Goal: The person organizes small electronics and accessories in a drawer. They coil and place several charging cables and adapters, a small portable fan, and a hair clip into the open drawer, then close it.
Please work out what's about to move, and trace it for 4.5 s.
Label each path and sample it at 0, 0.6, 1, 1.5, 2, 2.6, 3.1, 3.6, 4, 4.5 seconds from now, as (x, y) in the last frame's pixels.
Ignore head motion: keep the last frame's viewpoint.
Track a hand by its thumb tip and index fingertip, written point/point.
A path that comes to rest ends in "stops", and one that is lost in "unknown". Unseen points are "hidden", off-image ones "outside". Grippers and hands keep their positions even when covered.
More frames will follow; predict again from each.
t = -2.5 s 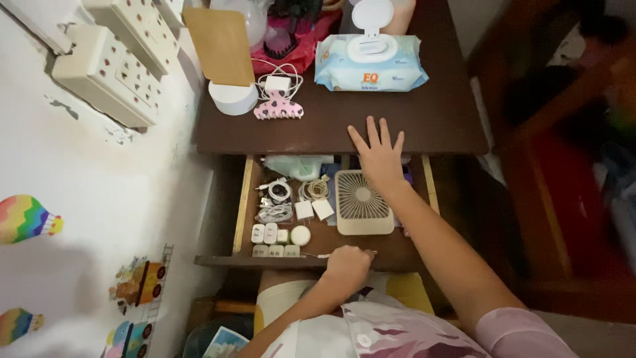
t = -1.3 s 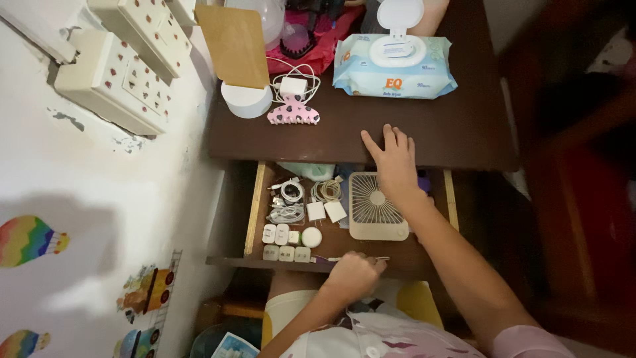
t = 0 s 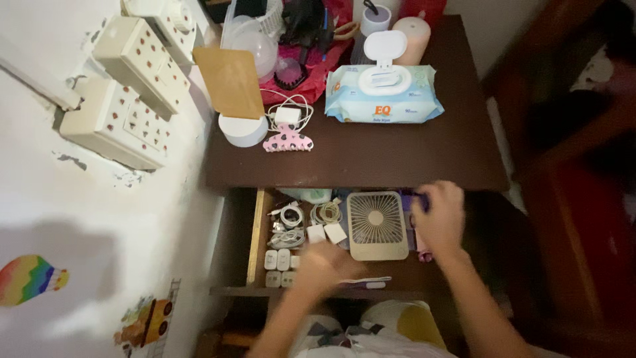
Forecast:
wooden drawer: (353, 244) (352, 239) (352, 241) (350, 241) (354, 238) (348, 235) (349, 226) (349, 234) stops
left hand: (354, 266)/(338, 265) (264, 207)/(254, 191) (266, 208)/(256, 191) (263, 203)/(255, 188) (268, 200)/(259, 188) (277, 209)/(277, 206) (332, 274)/(337, 265) (331, 259)/(331, 256) (327, 257)/(327, 254) (334, 267)/(318, 260)
right hand: (416, 202)/(422, 190) (435, 209)/(449, 189) (436, 212)/(446, 192) (434, 212)/(444, 193) (437, 203)/(449, 195) (419, 218)/(440, 207) (355, 281)/(349, 269) (364, 262)/(352, 257) (351, 254)/(342, 244) (362, 254)/(355, 246)

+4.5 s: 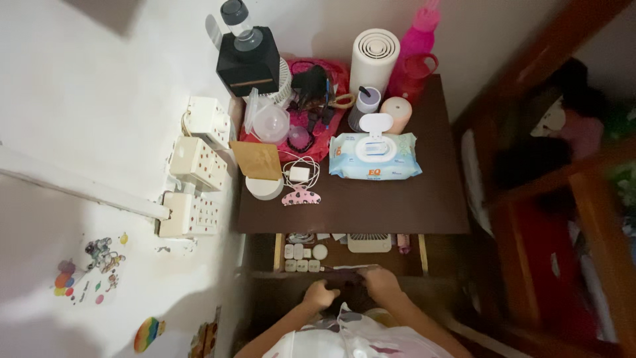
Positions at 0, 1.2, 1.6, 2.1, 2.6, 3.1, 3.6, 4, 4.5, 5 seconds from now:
wooden drawer: (350, 257) (347, 250) (347, 243) (346, 243) (347, 236) (346, 230) (348, 228) (347, 230) stops
left hand: (341, 289)/(327, 281) (324, 257)/(330, 266) (323, 245)/(329, 254) (314, 221)/(317, 242) (315, 220)/(316, 238) (315, 212)/(318, 218) (316, 214)/(319, 213) (305, 215)/(305, 219) (296, 220)/(301, 221) (294, 221)/(300, 223)
right hand: (363, 281)/(358, 273) (389, 280)/(388, 263) (377, 267)/(386, 246) (389, 238)/(391, 259) (385, 230)/(391, 246) (387, 213)/(389, 222) (391, 209)/(385, 213) (391, 212)/(384, 217) (400, 220)/(397, 223) (398, 222)/(395, 226)

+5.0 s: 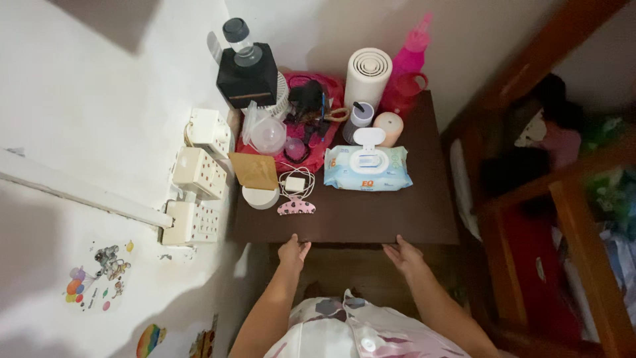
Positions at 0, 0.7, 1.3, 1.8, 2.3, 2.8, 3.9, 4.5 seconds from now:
white wet wipe: hidden hidden hidden hidden hidden (369, 158) (356, 152) (353, 155)
left hand: (295, 233)/(300, 235) (295, 238)/(300, 241) (276, 191)/(233, 183) (276, 192)/(237, 185) (293, 211)/(289, 196) (359, 175)/(359, 157) (352, 158)/(344, 160) (350, 160)/(344, 161)
right hand: (397, 234)/(393, 238) (389, 235)/(389, 245) (361, 178)/(359, 172) (353, 191)/(352, 186) (363, 181)/(363, 177) (375, 161)/(380, 155) (370, 156)/(368, 155) (366, 156)/(368, 157)

